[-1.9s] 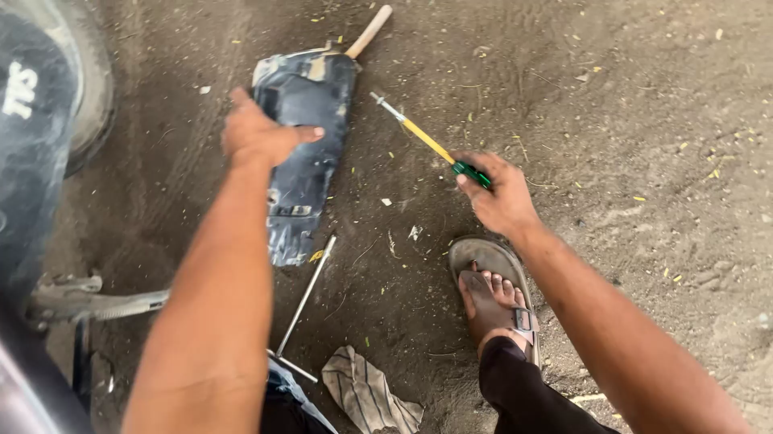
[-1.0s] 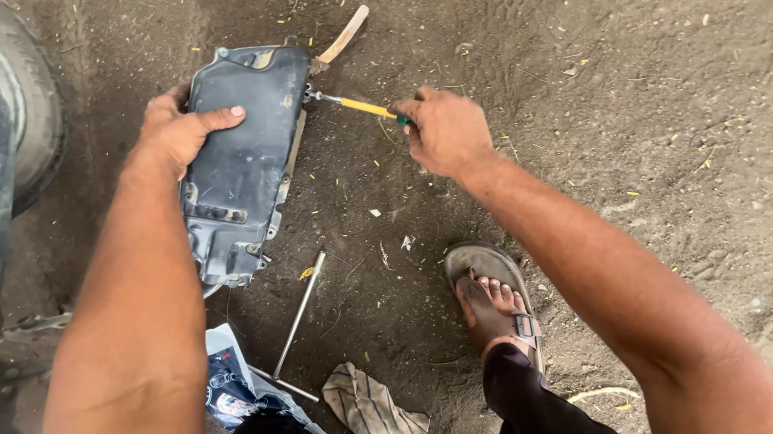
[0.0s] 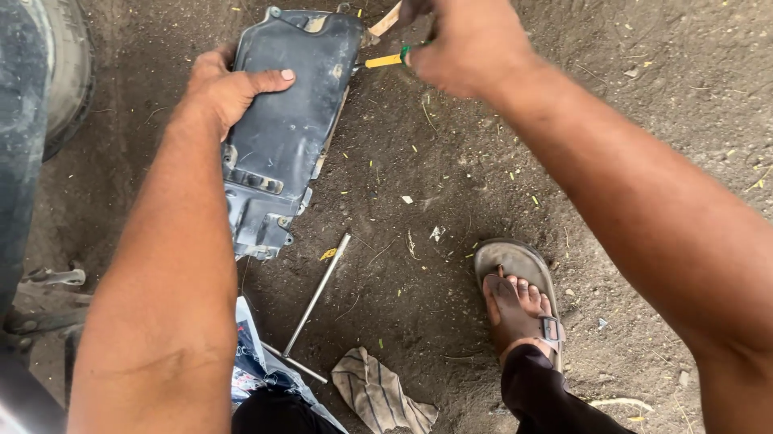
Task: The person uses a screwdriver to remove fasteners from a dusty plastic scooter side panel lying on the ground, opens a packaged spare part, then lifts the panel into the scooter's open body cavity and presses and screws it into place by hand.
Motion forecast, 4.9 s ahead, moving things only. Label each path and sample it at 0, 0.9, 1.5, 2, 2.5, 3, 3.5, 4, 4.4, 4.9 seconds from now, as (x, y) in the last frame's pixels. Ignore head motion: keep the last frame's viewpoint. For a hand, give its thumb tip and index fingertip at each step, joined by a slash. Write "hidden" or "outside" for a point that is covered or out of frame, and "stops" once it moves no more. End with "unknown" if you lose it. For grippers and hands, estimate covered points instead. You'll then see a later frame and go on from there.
yellow screwdriver with green handle: (393, 59) (390, 40) hidden hidden (386, 48) (408, 86) (447, 82) (477, 95) (446, 165) (466, 214)
dusty black plastic scooter panel: (287, 127) (289, 127) (286, 131) (285, 127) (301, 128) stops
striped beige rag: (379, 393) (379, 393) (379, 393) (379, 393) (379, 393) (392, 406) (405, 429) (412, 413) stops
left hand: (288, 81)/(243, 49) (289, 80)/(242, 48) (287, 81)/(241, 51) (286, 82)/(235, 50) (289, 108)/(218, 59) (375, 360)/(352, 360) outside (372, 369)/(359, 367) (370, 363)/(361, 363) (348, 355)/(351, 348)
right hand: (420, 54)/(411, 21) (394, 22)/(408, 9) unknown

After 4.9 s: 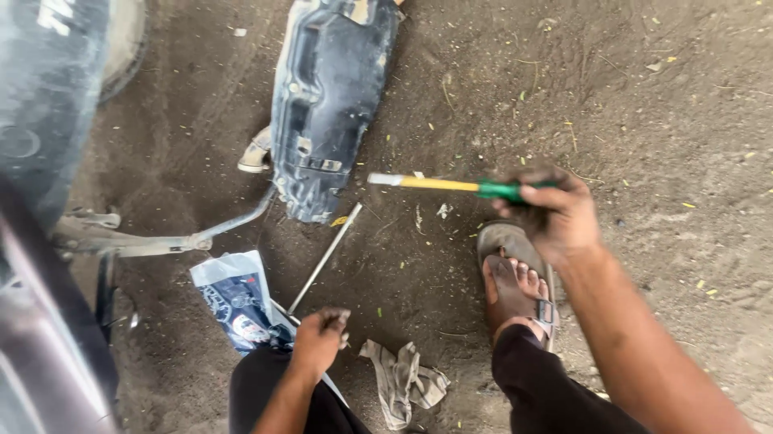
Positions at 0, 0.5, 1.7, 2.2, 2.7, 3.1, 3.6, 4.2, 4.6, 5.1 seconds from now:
yellow screwdriver with green handle: (465, 187) (455, 244) (445, 239) (453, 236) (427, 222) (368, 183) (339, 198) (298, 197) (285, 204) (268, 199)
dusty black plastic scooter panel: (331, 99) (331, 99) (331, 99) (326, 103) (290, 82) (290, 78) stops
left hand: (345, 319)/(348, 314) (362, 212)/(372, 211) (384, 213)/(387, 194) (338, 204)/(258, 191) (269, 165)/(212, 164) (268, 164)/(202, 160) (268, 162)/(212, 165) (274, 166)/(222, 169) (275, 166)/(231, 171) (278, 170)/(233, 174)
right hand: (523, 189)/(527, 181) (480, 281)/(474, 254) (471, 278)/(466, 252) (475, 274)/(469, 248) (455, 252)/(446, 227) (410, 204)/(392, 184) (390, 218)/(371, 195) (360, 240)/(329, 193) (320, 223)/(296, 207) (287, 210)/(273, 185)

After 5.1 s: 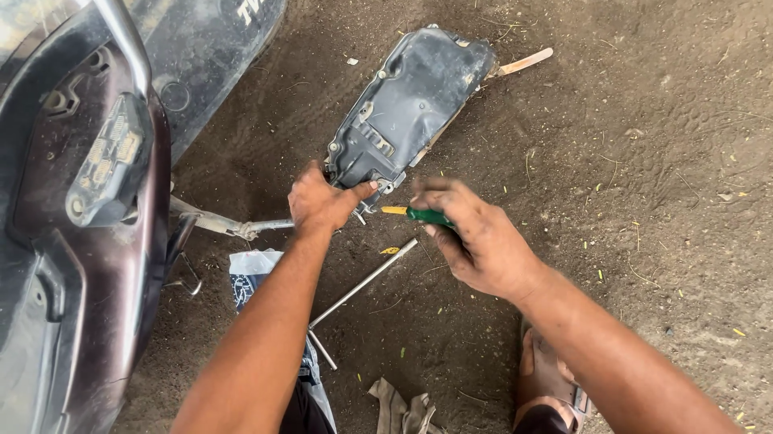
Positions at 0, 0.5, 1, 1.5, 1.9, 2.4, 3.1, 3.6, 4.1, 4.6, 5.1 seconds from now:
yellow screwdriver with green handle: (409, 212) (411, 210) (422, 227) (430, 249) (439, 267) (442, 276) (446, 278) (443, 280) (445, 276) (447, 277) (441, 274)
dusty black plastic scooter panel: (407, 112) (411, 111) (410, 114) (418, 130) (426, 140) (430, 147) stops
left hand: (374, 188)/(328, 180) (376, 187)/(329, 180) (379, 195)/(328, 186) (389, 222)/(337, 209) (401, 237)/(345, 211) (418, 259)/(429, 256) (425, 251)/(424, 261) (422, 254)/(425, 255) (429, 253)/(427, 259) (428, 261)/(429, 268) (416, 227)/(350, 186)
right hand: (419, 227)/(423, 201) (417, 227)/(435, 195) (439, 248)/(452, 235) (447, 273)/(467, 260) (458, 294)/(473, 286) (465, 280)/(465, 284) (458, 301)/(469, 290) (455, 297)/(461, 287) (459, 308)/(465, 277) (463, 302)/(465, 286) (458, 295)/(461, 278)

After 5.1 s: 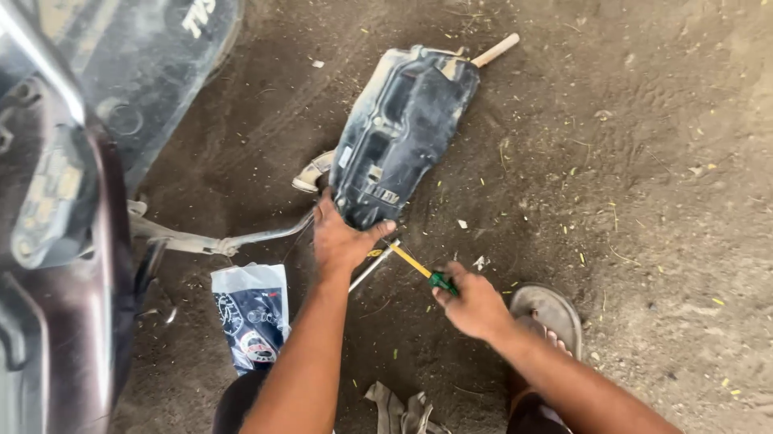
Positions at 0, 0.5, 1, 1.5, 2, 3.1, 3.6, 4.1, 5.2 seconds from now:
yellow screwdriver with green handle: (422, 269) (419, 261) (421, 263) (425, 266) (400, 236) (386, 234) stops
left hand: (392, 224)/(321, 188) (390, 219)/(332, 194) (390, 220)/(334, 195) (392, 224)/(334, 201) (390, 221)/(331, 192) (392, 215)/(331, 191) (392, 214)/(332, 191) (393, 214)/(334, 194) (392, 216)/(337, 199)
right hand: (440, 288)/(442, 270) (439, 288)/(436, 268) (439, 282)/(436, 263) (442, 279)/(438, 274) (438, 271)/(425, 242) (426, 279)/(412, 244) (425, 280)/(412, 248) (433, 279)/(405, 241) (416, 262)/(413, 229)

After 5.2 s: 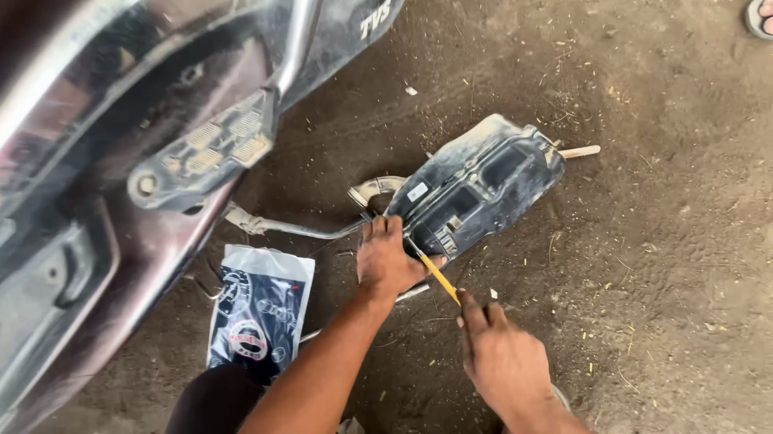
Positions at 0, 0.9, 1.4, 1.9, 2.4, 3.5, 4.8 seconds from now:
yellow screwdriver with green handle: (443, 281) (524, 221) (519, 217) (522, 224) (531, 222) (536, 221) (579, 196)
left hand: (445, 261)/(396, 223) (511, 217)/(463, 156) (512, 216)/(460, 163) (509, 216)/(461, 169) (511, 217)/(462, 169) (515, 218)/(467, 171) (521, 216)/(468, 154)
right hand: (467, 321)/(470, 286) (552, 269)/(548, 235) (552, 263)/(544, 235) (542, 257)/(539, 245) (555, 256)/(564, 229) (575, 250)/(568, 231) (604, 239)/(604, 214)

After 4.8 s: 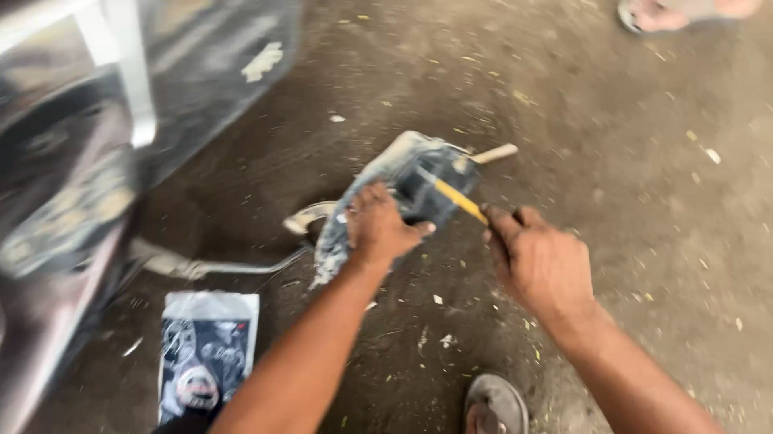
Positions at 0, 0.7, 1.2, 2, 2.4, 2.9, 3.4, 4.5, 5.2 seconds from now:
yellow screwdriver with green handle: (463, 201) (498, 174) (494, 174) (500, 173) (499, 173) (500, 179) (498, 181) (499, 179) (486, 186)
dusty black plastic scooter panel: (389, 205) (406, 204) (404, 202) (401, 203) (402, 204) (401, 204) (401, 203) (400, 203) (391, 215)
left hand: (432, 227)/(374, 178) (476, 173)/(430, 145) (472, 173)/(429, 148) (470, 176)/(429, 149) (470, 177)/(428, 149) (471, 177)/(429, 150) (470, 178)/(430, 152) (473, 177)/(432, 150) (468, 183)/(431, 155)
right hand: (489, 237)/(488, 214) (518, 199)/(518, 184) (513, 203)/(514, 185) (515, 195)/(535, 187) (522, 196)/(535, 179) (514, 198)/(534, 202) (508, 200)/(531, 203) (524, 201)/(525, 187) (524, 207)/(517, 184)

